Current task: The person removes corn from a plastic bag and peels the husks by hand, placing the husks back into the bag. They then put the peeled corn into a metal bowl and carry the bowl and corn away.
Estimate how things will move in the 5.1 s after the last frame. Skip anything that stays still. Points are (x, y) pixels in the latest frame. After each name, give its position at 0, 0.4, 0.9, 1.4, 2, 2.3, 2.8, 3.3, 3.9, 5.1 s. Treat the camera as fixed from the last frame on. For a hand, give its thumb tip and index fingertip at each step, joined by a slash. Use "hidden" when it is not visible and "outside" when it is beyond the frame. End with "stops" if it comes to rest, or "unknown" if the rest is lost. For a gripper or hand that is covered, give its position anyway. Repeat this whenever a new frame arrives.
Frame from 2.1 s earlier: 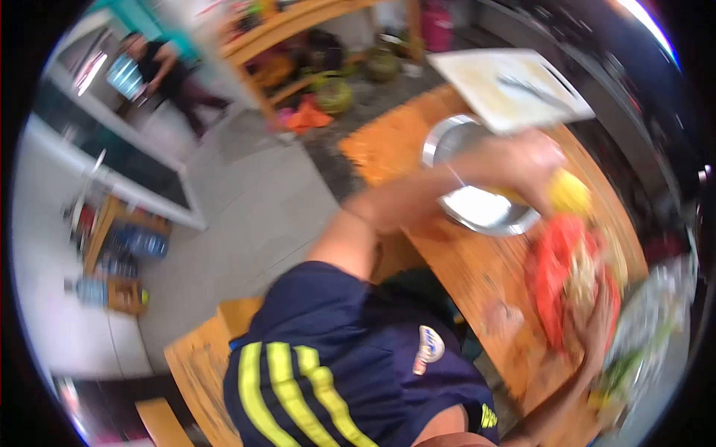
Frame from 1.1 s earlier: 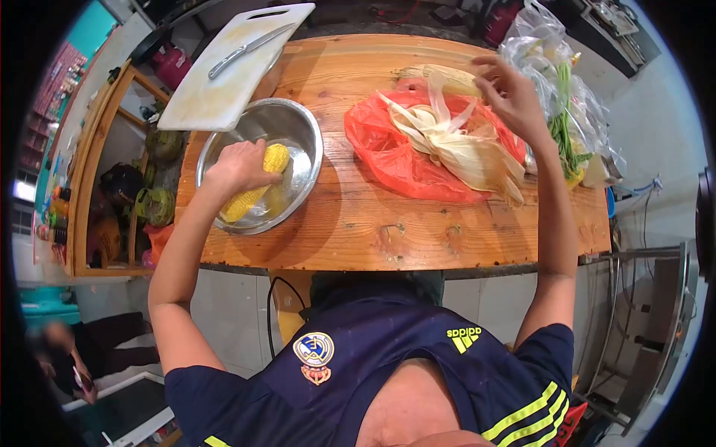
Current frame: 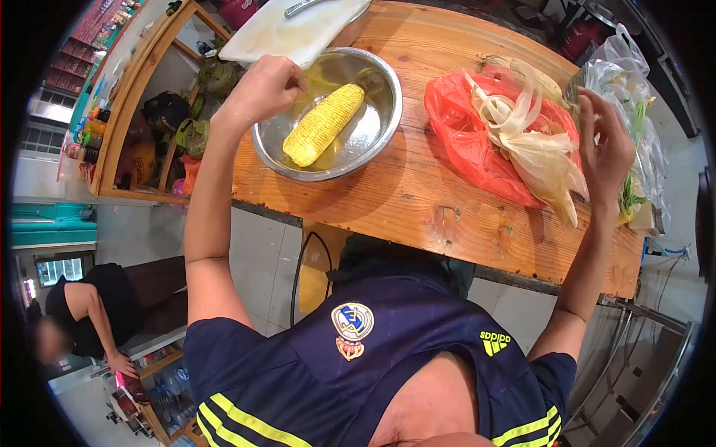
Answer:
peeled yellow corn cob: (323, 124) (322, 124) (369, 81) (511, 120) (539, 110) (534, 116) (522, 102) (529, 113) (541, 150) (537, 114)
left hand: (293, 93)/(301, 88) (333, 117)/(320, 98) (349, 109)/(374, 32) (495, 149)/(561, 101) (531, 111)/(511, 50) (517, 108)/(499, 57) (505, 115)/(483, 49) (517, 138)/(510, 68) (519, 184)/(540, 120) (509, 104)/(494, 40)
right hand: (580, 104)/(583, 90) (534, 127)/(538, 118) (525, 115)/(534, 95) (497, 147)/(512, 101) (536, 125)/(544, 103) (571, 119)/(563, 124) (542, 112)/(547, 99) (557, 102)/(548, 104) (559, 87)/(548, 90) (570, 118)/(553, 119)

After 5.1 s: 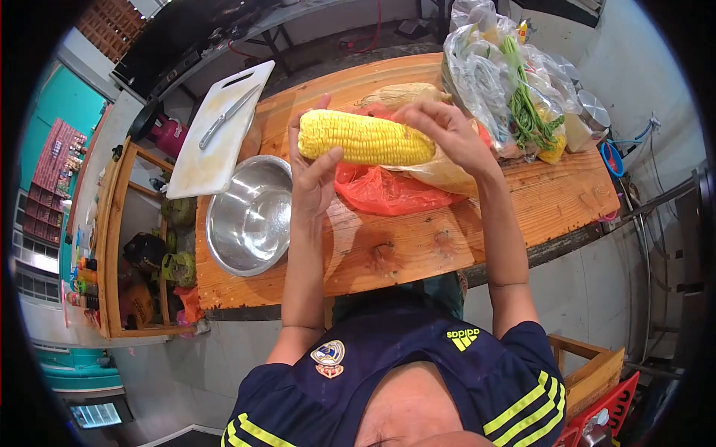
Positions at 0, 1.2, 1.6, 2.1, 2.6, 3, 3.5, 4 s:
peeled yellow corn cob: (365, 139) (359, 131) (352, 123) (353, 118) (351, 117) (349, 117) (340, 98) (329, 99)
left hand: (341, 148)/(316, 105) (326, 132)/(337, 130) (311, 131)/(334, 128) (318, 127)/(352, 124) (316, 130)/(353, 124) (317, 128)/(361, 125) (302, 116)/(356, 109) (294, 115)/(344, 106)
right hand: (408, 116)/(400, 126) (405, 118)/(409, 102) (408, 117)/(411, 97) (389, 134)/(391, 128) (428, 109)/(425, 124) (402, 131)/(402, 129) (418, 127)/(416, 129) (413, 132)/(414, 124)

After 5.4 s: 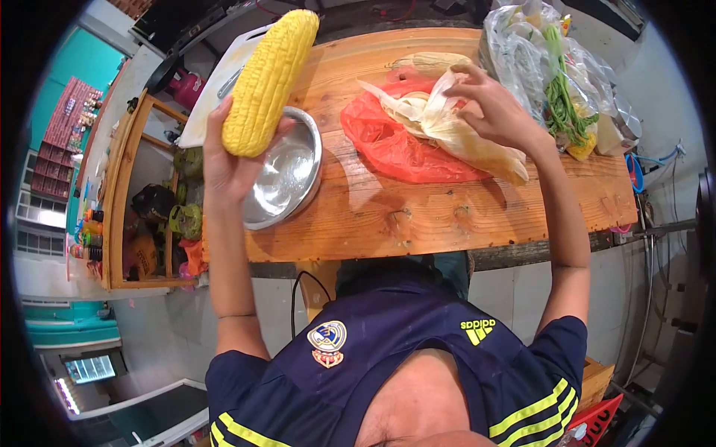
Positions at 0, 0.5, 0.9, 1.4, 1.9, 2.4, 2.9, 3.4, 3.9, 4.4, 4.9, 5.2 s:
peeled yellow corn cob: (268, 84) (235, 186) (240, 190) stops
red plastic bag: (414, 145) (414, 145) (414, 145) (414, 145) (414, 145) (414, 145) (407, 147) (415, 144) (431, 149) (434, 143) (425, 125) (415, 119)
bunch of pale corn husks: (447, 125) (446, 119) (438, 122) (452, 119) (442, 123) (442, 118) (453, 122) (438, 120) (462, 126) (426, 104) (442, 124) (465, 123)
left hand: (221, 99)/(261, 88) (232, 190)/(219, 172) (232, 194)/(219, 181) (270, 172)/(251, 142) (364, 152)/(370, 135) (366, 157)/(369, 144) (366, 150)/(360, 147) (363, 137)/(359, 136) (407, 122)/(395, 104) (383, 100)/(389, 58) (365, 105)/(369, 65) (352, 96)/(349, 59)
right hand: (455, 102)/(448, 81) (417, 148)/(391, 132) (429, 119)/(426, 115) (407, 130)/(370, 120) (438, 109)/(431, 99) (415, 112)/(418, 106) (410, 133)/(403, 119) (450, 102)/(435, 90) (489, 131)/(496, 113) (445, 109)/(436, 97) (475, 116)/(485, 99) (512, 135)/(516, 134)

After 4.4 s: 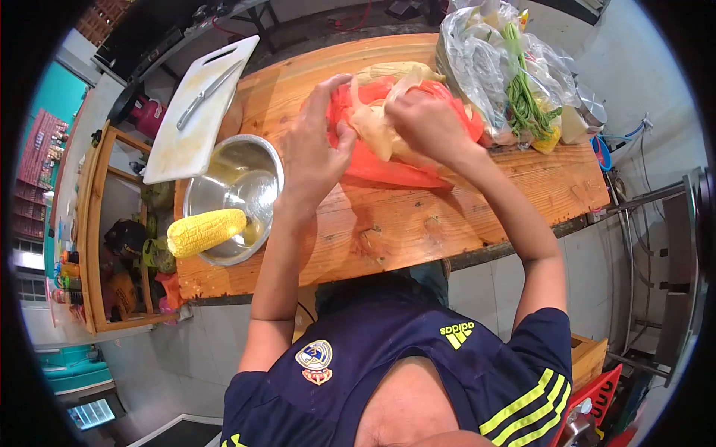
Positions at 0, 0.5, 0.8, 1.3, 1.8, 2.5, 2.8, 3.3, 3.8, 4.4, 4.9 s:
red plastic bag: (397, 156) (387, 142) (376, 136) (383, 137) (386, 147) (388, 159) stops
bunch of pale corn husks: (386, 121) (404, 145) (427, 139) (440, 130) (428, 166) (422, 187) stops
left hand: (342, 124)/(345, 80) (323, 132)/(324, 89) (310, 124)/(304, 85) (292, 136)/(284, 83) (353, 179)/(353, 128) (411, 161)/(417, 127) (415, 155)/(414, 141) (417, 147)/(402, 113) (380, 152)/(373, 146) (411, 121)/(407, 112) (398, 132)/(401, 115)
right hand: (406, 123)/(396, 112) (436, 128)/(446, 109) (476, 140)/(480, 138) (473, 93)/(479, 78) (449, 120)/(441, 99) (419, 153)/(385, 71) (460, 133)/(402, 65) (495, 46)/(415, 58) (514, 49)/(429, 64) (468, 74)/(385, 97) (456, 198)/(407, 123)

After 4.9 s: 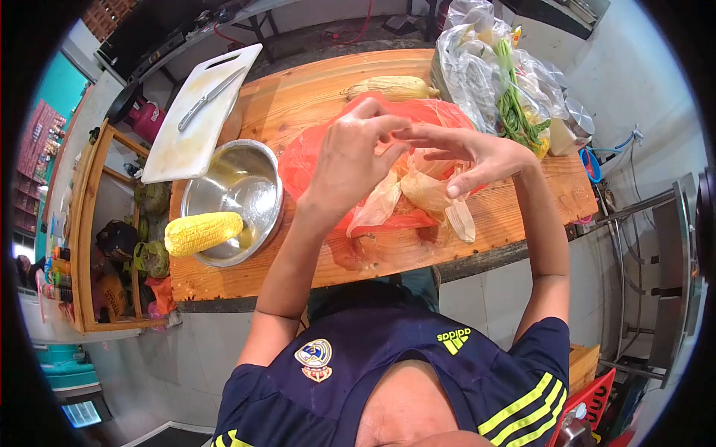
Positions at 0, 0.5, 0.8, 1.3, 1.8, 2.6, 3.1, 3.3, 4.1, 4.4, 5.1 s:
left hand: (396, 140)/(399, 124) (441, 159)/(433, 126) (451, 165)/(445, 140) (437, 150)/(436, 137) (404, 161)/(400, 152) (393, 149)/(374, 132) (409, 150)/(401, 140) (380, 128)/(368, 126) (372, 149)/(371, 143) (366, 137)/(362, 132) (368, 141)/(371, 130)
right hand: (449, 200)/(404, 132) (449, 72)/(396, 89) (444, 74)/(397, 87) (442, 76)/(392, 91) (472, 71)/(405, 77) (484, 79)/(404, 91) (460, 98)/(387, 105) (438, 158)/(392, 117) (419, 204)/(396, 151) (420, 206)/(396, 163) (435, 187)/(407, 123)

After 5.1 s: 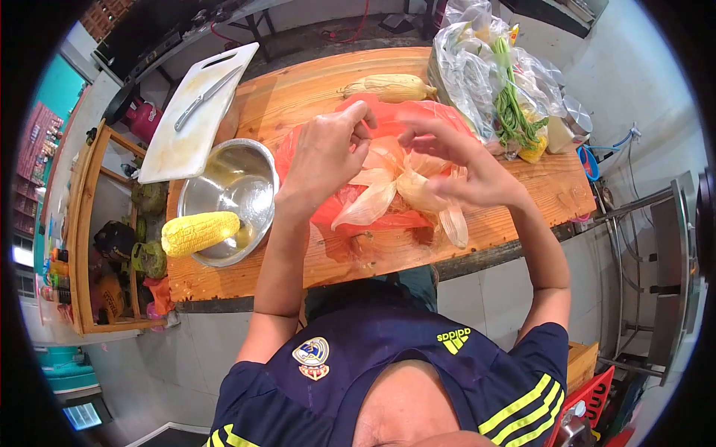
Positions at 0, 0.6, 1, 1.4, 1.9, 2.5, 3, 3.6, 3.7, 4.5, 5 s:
red plastic bag: (380, 164) (380, 164) (380, 164) (380, 164) (380, 164) (380, 164) (380, 164) (380, 164) (380, 164) (370, 113) (357, 117)
bunch of pale corn husks: (403, 182) (403, 182) (403, 182) (403, 182) (403, 182) (403, 182) (403, 182) (403, 182) (403, 182) (393, 131) (416, 155)
unpeeled ear of corn: (388, 87) (388, 87) (388, 87) (388, 87) (388, 87) (388, 87) (385, 88) (408, 9) (433, 24) (429, 49) (390, 83)
left hand: (365, 139)/(368, 128) (380, 136)/(376, 130) (404, 143)/(396, 139) (370, 145)/(361, 137) (408, 145)/(404, 135) (383, 148)/(375, 140) (359, 138)/(359, 125) (372, 166)/(376, 154) (369, 153)/(378, 130) (351, 81)/(361, 48) (417, 124)/(366, 62)
right hand: (433, 185)/(404, 121) (505, 84)/(419, 77) (497, 88)/(407, 71) (535, 78)/(444, 57) (511, 77)/(413, 65) (470, 50)/(451, 39) (406, 108)/(394, 69) (410, 30)/(416, 8) (440, 32)/(429, 20) (420, 86)/(444, 41) (399, 126)/(418, 65)

